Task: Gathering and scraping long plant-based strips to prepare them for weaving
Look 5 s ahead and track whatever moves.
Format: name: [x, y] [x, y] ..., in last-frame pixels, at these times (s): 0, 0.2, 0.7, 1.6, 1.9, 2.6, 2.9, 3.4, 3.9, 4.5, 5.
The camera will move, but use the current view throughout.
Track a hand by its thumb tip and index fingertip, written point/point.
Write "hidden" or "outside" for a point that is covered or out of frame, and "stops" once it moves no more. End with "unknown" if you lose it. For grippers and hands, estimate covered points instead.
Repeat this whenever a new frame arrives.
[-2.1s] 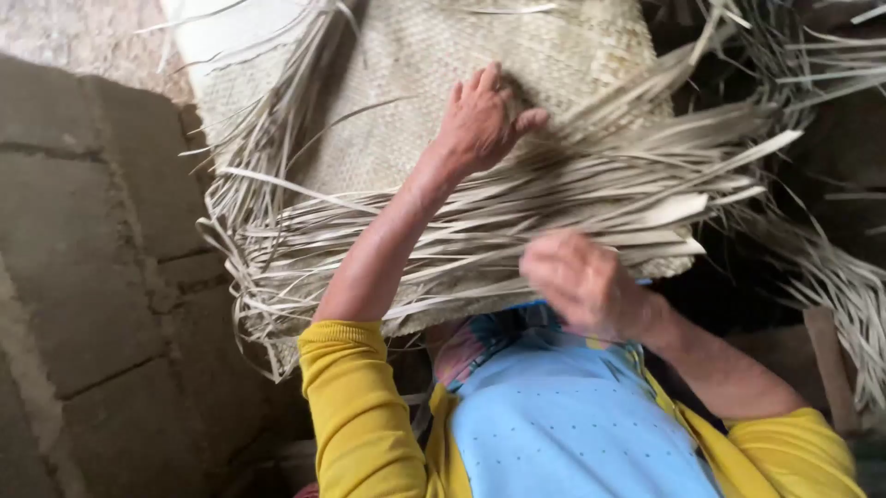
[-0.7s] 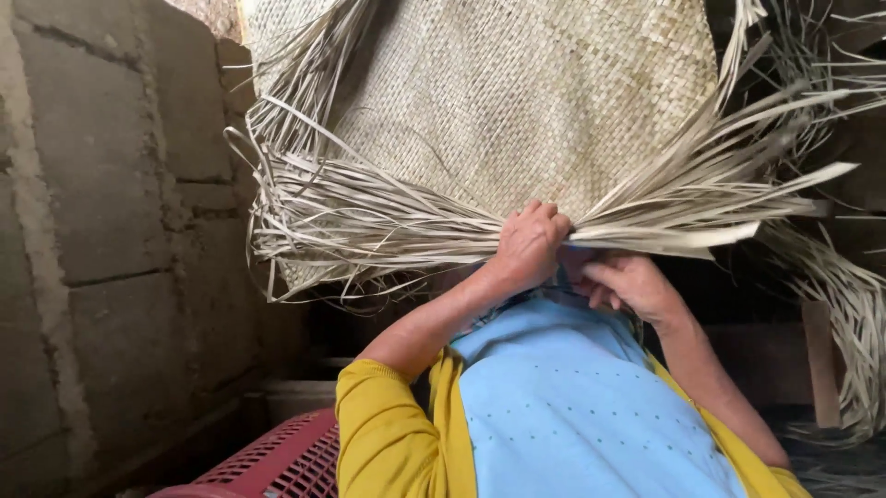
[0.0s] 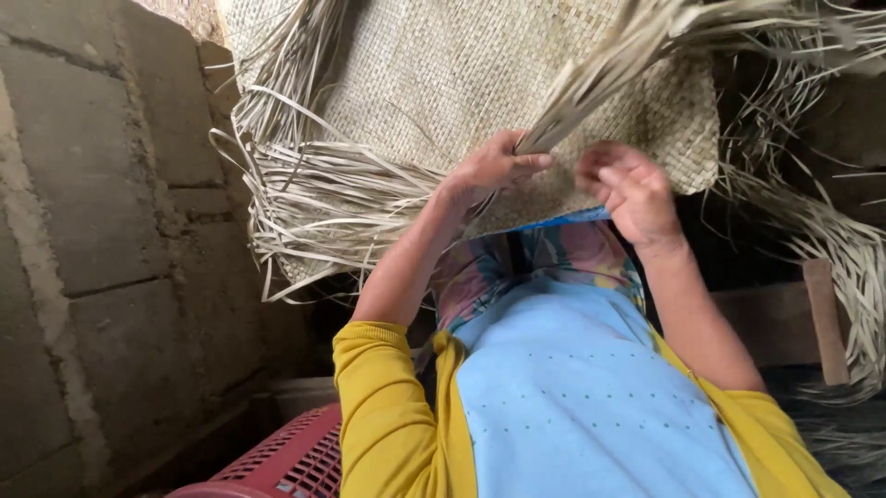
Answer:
long bundle of pale plant strips: [509, 159] [478, 167] [470, 214] [441, 234] [422, 255] [479, 223] [489, 209] [532, 181] [584, 212] [606, 233] [623, 238]
woven straw mat: [478, 90] [478, 90] [478, 90] [478, 90] [478, 90] [484, 58] [492, 68] [465, 79] [479, 102] stops
left hand: [552, 162]/[534, 165] [531, 167]/[504, 170] [513, 204]/[505, 217] [237, 234]/[257, 228] [101, 324]/[88, 303] [294, 188]/[288, 207] [289, 192]/[285, 199] [509, 171]/[494, 114] [518, 163]/[509, 123] [544, 129]/[554, 143] [606, 150]/[587, 151]
right hand: [596, 168]/[592, 143] [626, 155]/[624, 124] [552, 241]/[517, 169] [523, 143]/[522, 159] [508, 158]/[508, 173] [505, 149]/[497, 163] [506, 153]/[498, 168] [551, 148]/[527, 168] [575, 176]/[557, 173] [584, 208]/[564, 210] [614, 196]/[577, 200]

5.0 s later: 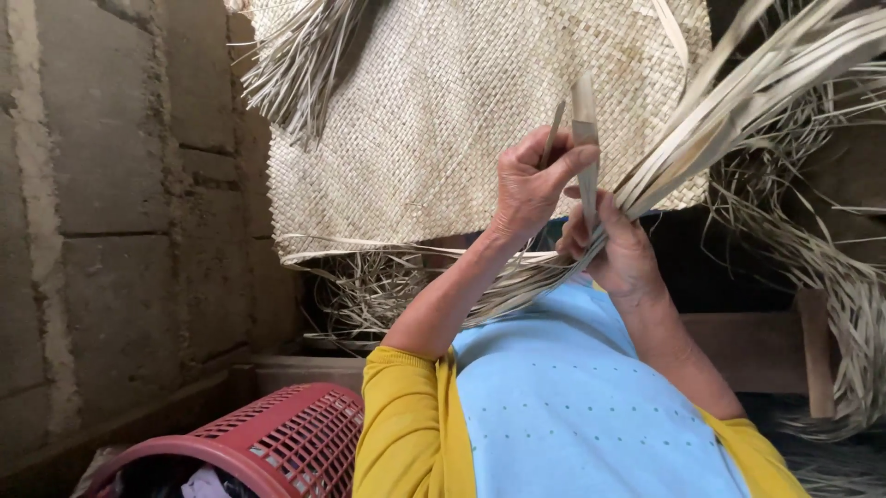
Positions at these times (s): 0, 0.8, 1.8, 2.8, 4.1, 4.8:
long bundle of pale plant strips: [602, 228] [596, 231] [596, 227] [600, 238] [614, 235] [587, 211]
left hand: [597, 146]/[579, 147] [560, 169]/[561, 165] [487, 121]/[500, 126] [544, 79]/[539, 110] [563, 104]/[567, 108] [617, 158]/[593, 160]
right hand: [603, 196]/[568, 199] [569, 197]/[576, 202] [581, 198]/[570, 201] [570, 238]/[552, 247] [599, 214]/[578, 225] [553, 212]/[550, 218]

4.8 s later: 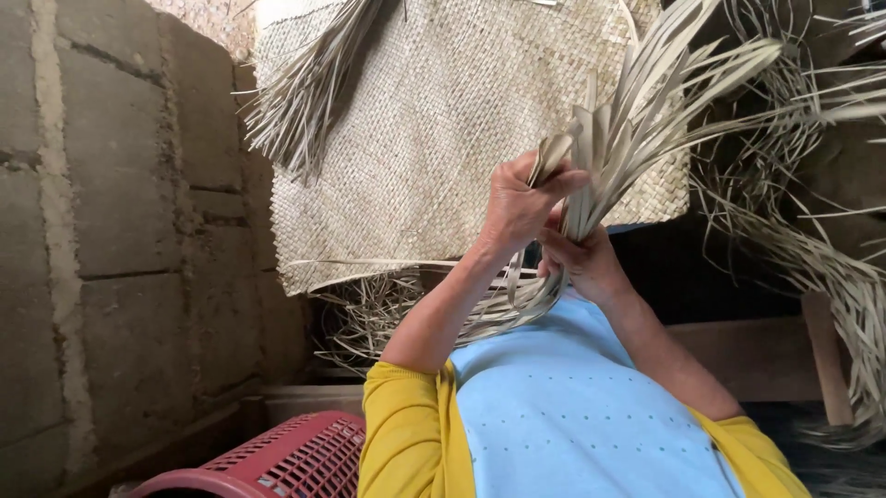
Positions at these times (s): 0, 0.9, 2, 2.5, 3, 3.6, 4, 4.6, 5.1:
long bundle of pale plant strips: [570, 228] [568, 228] [572, 233] [576, 233] [573, 227] [570, 235] [562, 236] [553, 254] [544, 240]
left hand: [591, 177]/[569, 181] [581, 169]/[571, 172] [584, 160]/[572, 142] [540, 135]/[543, 150] [588, 153]/[580, 138] [585, 139]/[581, 133] [591, 160]/[586, 149] [479, 112]/[496, 135] [547, 75]/[550, 69]
right hand: [540, 231]/[538, 236] [562, 240]/[544, 246] [563, 220]/[548, 240] [586, 203]/[553, 220] [557, 224]/[554, 248] [551, 239]/[547, 254] [549, 241]/[535, 242] [588, 206]/[555, 217] [547, 244]/[551, 252]

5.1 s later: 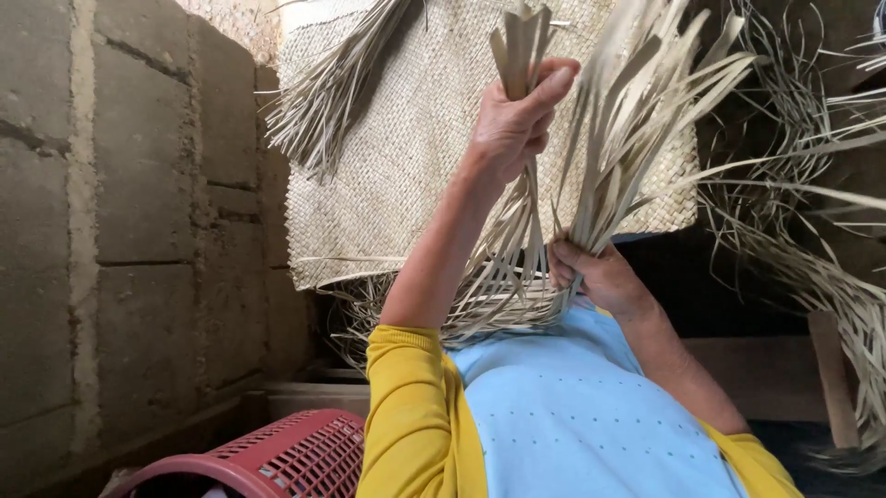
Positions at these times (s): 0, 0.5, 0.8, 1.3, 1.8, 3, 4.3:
long bundle of pale plant strips: [554, 242] [550, 265] [533, 268] [565, 242] [551, 262] [556, 234] [520, 257]
left hand: [564, 82]/[566, 77] [498, 85]/[490, 98] [413, 96]/[420, 116] [622, 125]/[613, 106] [532, 119]/[537, 140] [554, 92]/[554, 84] [457, 113]/[449, 144]
right hand: [556, 247]/[560, 255] [607, 218]/[570, 221] [596, 218]/[582, 242] [557, 257]/[557, 262] [616, 216]/[594, 224] [633, 263]/[577, 282] [633, 231]/[599, 234]

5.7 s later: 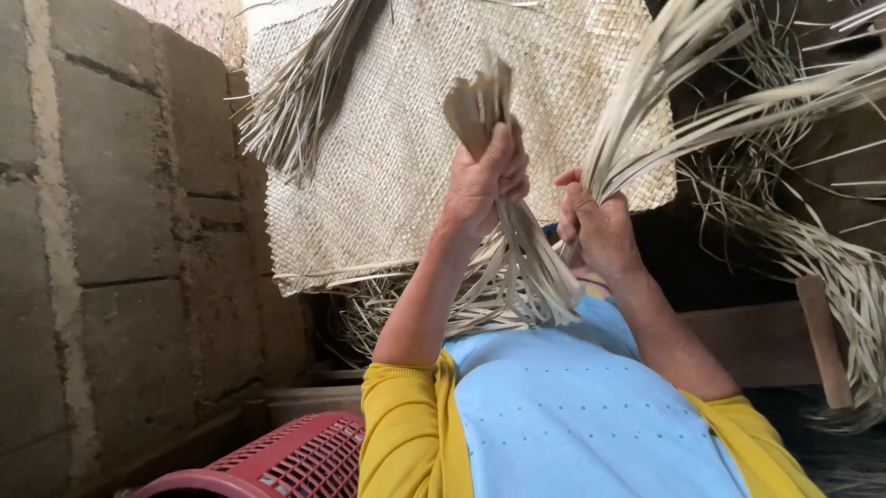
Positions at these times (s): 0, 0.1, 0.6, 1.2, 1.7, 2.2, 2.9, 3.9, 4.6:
long bundle of pale plant strips: [533, 242] [536, 241] [539, 231] [547, 231] [529, 217] [525, 215] [529, 215] [526, 232] [527, 217]
left hand: [524, 137]/[524, 138] [555, 152]/[548, 132] [551, 134]/[547, 149] [568, 149]/[559, 114] [526, 116]/[514, 85] [505, 102]/[494, 87] [505, 96]/[511, 94] [526, 115]/[528, 119] [509, 101]/[519, 107]
right hand: [570, 182]/[559, 182] [566, 186]/[550, 190] [586, 172]/[563, 199] [591, 211]/[557, 220] [577, 236]/[561, 252] [607, 224]/[567, 226] [574, 242]/[560, 229] [590, 207]/[569, 212] [568, 229]/[555, 243]

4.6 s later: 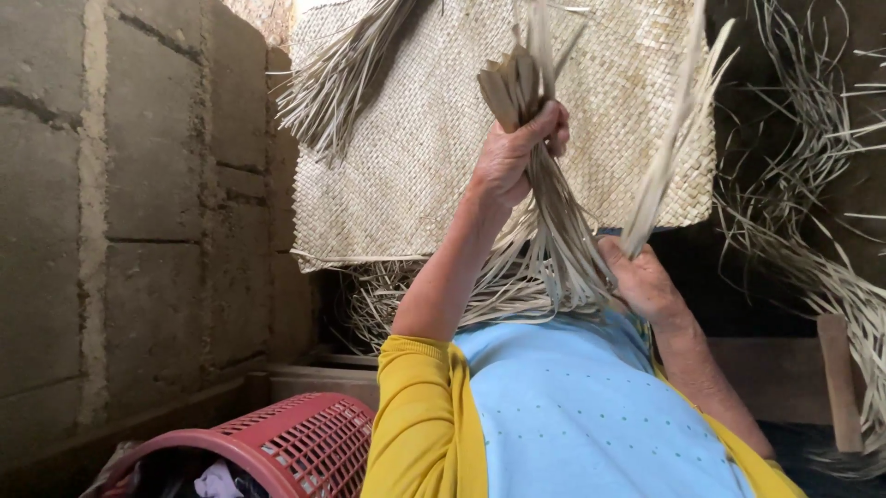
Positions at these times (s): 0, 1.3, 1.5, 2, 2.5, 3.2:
long bundle of pale plant strips: [556, 221] [584, 232] [580, 233] [577, 231] [579, 233] [599, 246]
left hand: [555, 105]/[564, 112] [606, 198]/[611, 205] [600, 201]/[620, 184] [598, 183]/[583, 174] [594, 178]/[597, 172] [638, 236]/[631, 220]
right hand: [595, 238]/[580, 251] [616, 165]/[629, 143] [639, 147]/[635, 140] [591, 194]/[594, 202] [584, 203]/[585, 237] [609, 232]/[567, 190]

